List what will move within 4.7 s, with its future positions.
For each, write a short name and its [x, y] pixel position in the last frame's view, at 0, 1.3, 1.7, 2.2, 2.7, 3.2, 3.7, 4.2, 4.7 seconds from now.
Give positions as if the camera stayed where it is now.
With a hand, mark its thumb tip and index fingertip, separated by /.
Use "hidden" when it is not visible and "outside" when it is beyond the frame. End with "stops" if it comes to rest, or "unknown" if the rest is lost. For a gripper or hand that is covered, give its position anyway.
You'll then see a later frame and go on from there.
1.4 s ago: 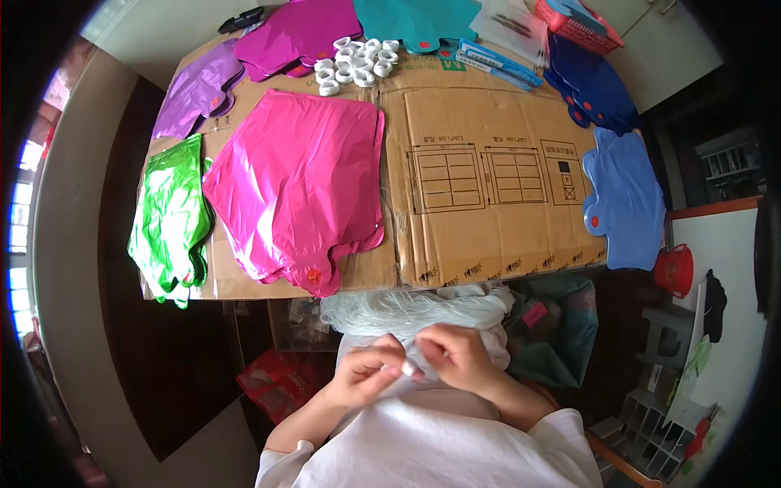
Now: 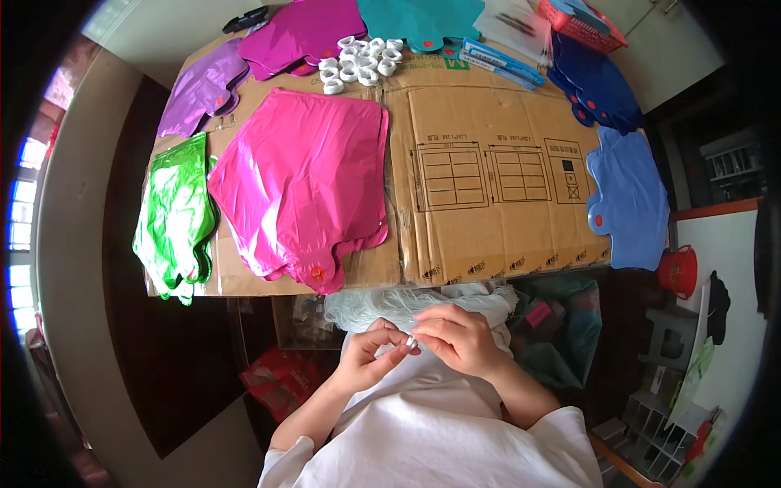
white ribbon coil: [411, 343] [397, 341] [389, 333] [382, 369] [395, 341] [390, 341] [409, 342] [415, 339] [408, 340]
left hand: [406, 350]/[413, 345] [392, 351]/[397, 342] [381, 339]/[389, 338] [379, 378]/[383, 373] [382, 343]/[393, 337] [393, 358]/[400, 346] [397, 345]/[407, 340] [403, 338]/[412, 341] [405, 349]/[411, 343]
right hand: [420, 335]/[420, 329] [414, 334]/[414, 329] [406, 366]/[405, 364] [408, 355]/[407, 349] [405, 371]/[404, 368] [402, 358]/[400, 355] [430, 333]/[428, 330] [436, 327]/[431, 327] [421, 322]/[417, 319]

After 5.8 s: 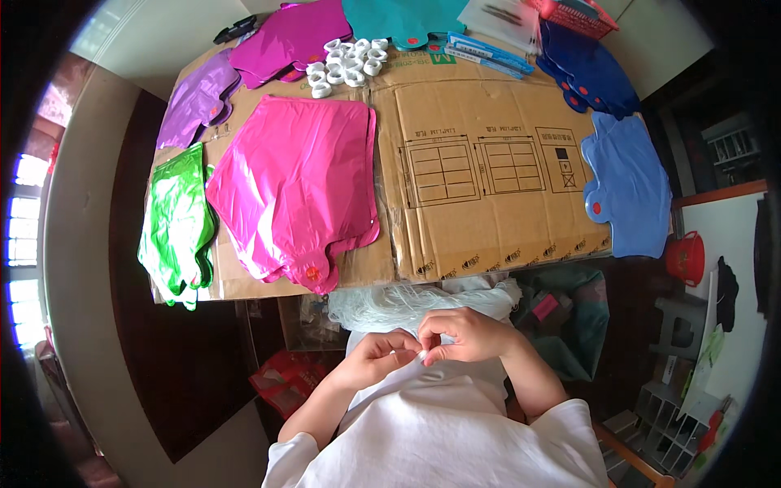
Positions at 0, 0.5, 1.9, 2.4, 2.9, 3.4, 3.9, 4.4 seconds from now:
white ribbon coil: [422, 355] [418, 349] [400, 335] [406, 328] [405, 336] [406, 342] [374, 304] [338, 87]
left hand: [412, 354]/[424, 355] [410, 353]/[418, 353] [394, 346]/[401, 337] [400, 342]/[405, 331] [406, 346]/[411, 338] [411, 353]/[406, 339] [377, 307]/[351, 293] [260, 308]/[252, 306]
right hand: [425, 363]/[430, 347] [427, 346]/[425, 335] [422, 326]/[417, 315] [408, 336]/[409, 318] [415, 338]/[409, 333] [410, 343]/[411, 331] [387, 302]/[389, 291] [348, 91]/[353, 88]

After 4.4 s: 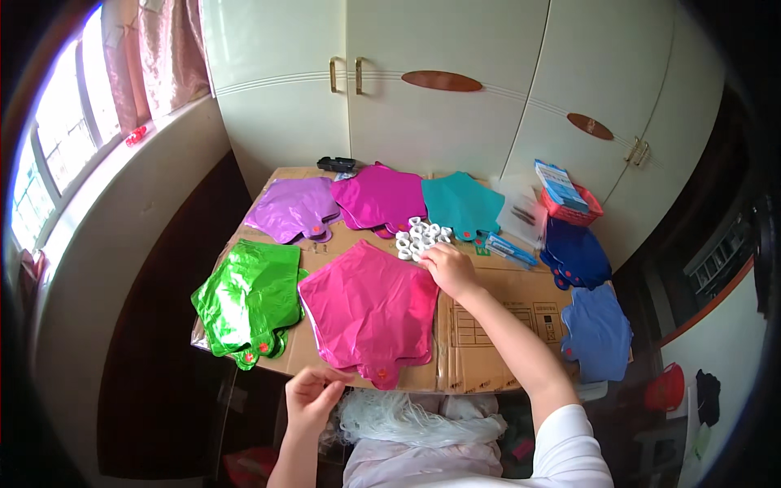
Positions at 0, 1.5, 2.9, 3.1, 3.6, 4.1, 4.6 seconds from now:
bundle of white ribbon strands: [417, 422] [415, 428] [458, 432] [445, 437] [419, 429] [414, 425] [423, 428]
left hand: [341, 383]/[335, 380] [314, 408]/[316, 396] [383, 442]/[397, 421] [371, 438]/[384, 422] [349, 424]/[356, 413] [387, 426]/[396, 410] [405, 437]/[421, 419]
right hand: [422, 261]/[425, 259] [487, 430]/[491, 422] [527, 423]/[529, 416] [513, 451]/[515, 434] [454, 433]/[454, 427] [424, 422]/[426, 421] [430, 417]/[431, 418]

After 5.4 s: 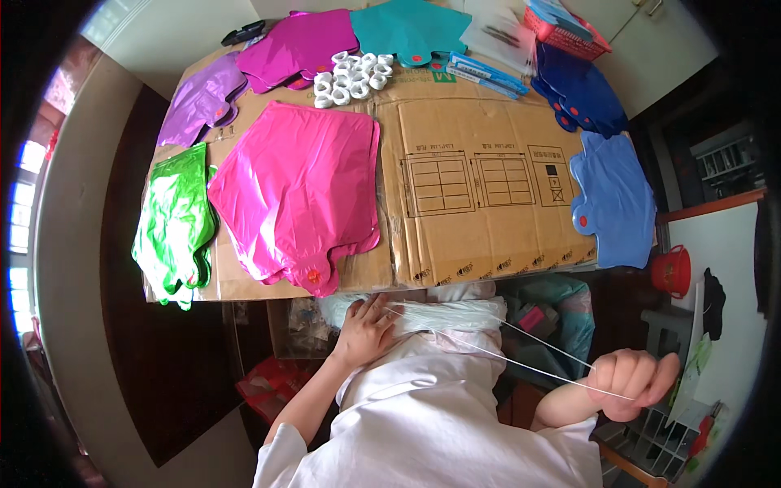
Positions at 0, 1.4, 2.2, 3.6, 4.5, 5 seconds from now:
white ribbon coil: [574, 381] [219, 418] [280, 352] [396, 361] [406, 352] [392, 345]
left hand: [390, 327]/[399, 307] [77, 434]/[92, 446] [200, 432]/[193, 413] [384, 366]/[394, 365] [396, 361]/[408, 354] [376, 354]/[391, 345]
right hand: [640, 402]/[645, 394] [282, 405]/[287, 393] [435, 361]/[435, 347] [428, 345]/[427, 347] [422, 357]/[420, 355] [407, 375]/[408, 375]

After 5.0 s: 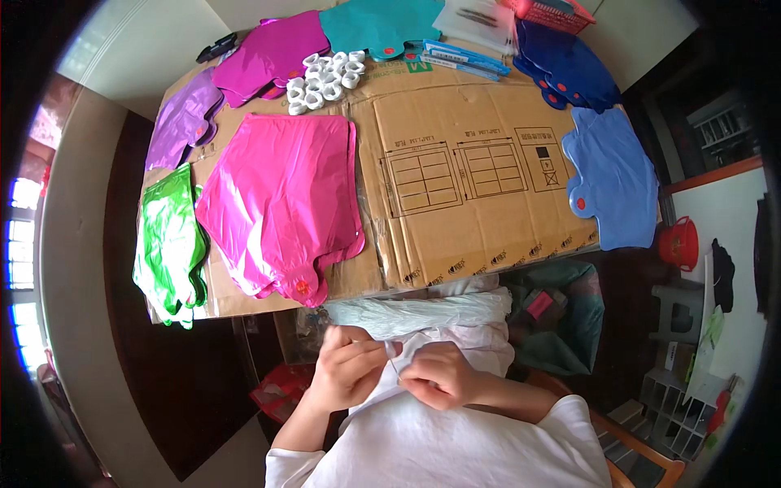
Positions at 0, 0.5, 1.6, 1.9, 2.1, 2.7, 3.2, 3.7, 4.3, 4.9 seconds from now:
white ribbon coil: [390, 349] [375, 367] [118, 436] [90, 448] hidden [321, 327] [308, 322] [314, 326] [270, 330] hidden
left hand: [376, 359]/[390, 349] [373, 378]/[382, 371] [116, 473]/[116, 476] unknown
right hand: [408, 378]/[408, 379] [392, 370]/[393, 370] [326, 325]/[328, 325] [328, 316]/[330, 316] [328, 314]/[330, 315] [330, 321]/[328, 320] [330, 318]/[329, 317] [329, 318]/[328, 315] [331, 315]/[333, 313] [333, 313]/[335, 313]

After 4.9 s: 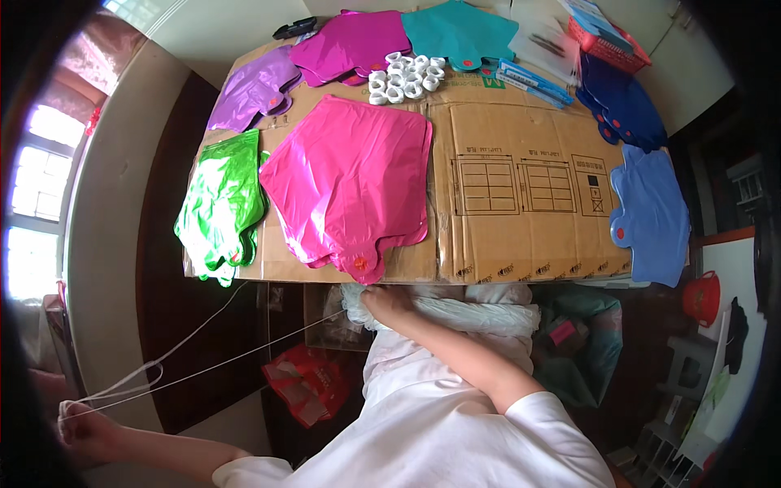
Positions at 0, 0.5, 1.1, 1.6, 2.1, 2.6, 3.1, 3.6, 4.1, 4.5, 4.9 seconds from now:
white ribbon coil: [66, 411] [89, 368] [232, 317] [325, 355] [405, 355] [428, 346] [433, 332] [419, 357] [431, 360] [414, 367] [415, 335]
right hand: [370, 301]/[372, 301] [261, 376]/[255, 370] [561, 288]/[562, 285] [395, 361]/[385, 310] [464, 314]/[459, 318] [444, 340]/[442, 337] [442, 359]/[439, 355] [442, 344]/[441, 339] [443, 362]/[439, 360] [433, 360]/[432, 357] [428, 369]/[424, 370]

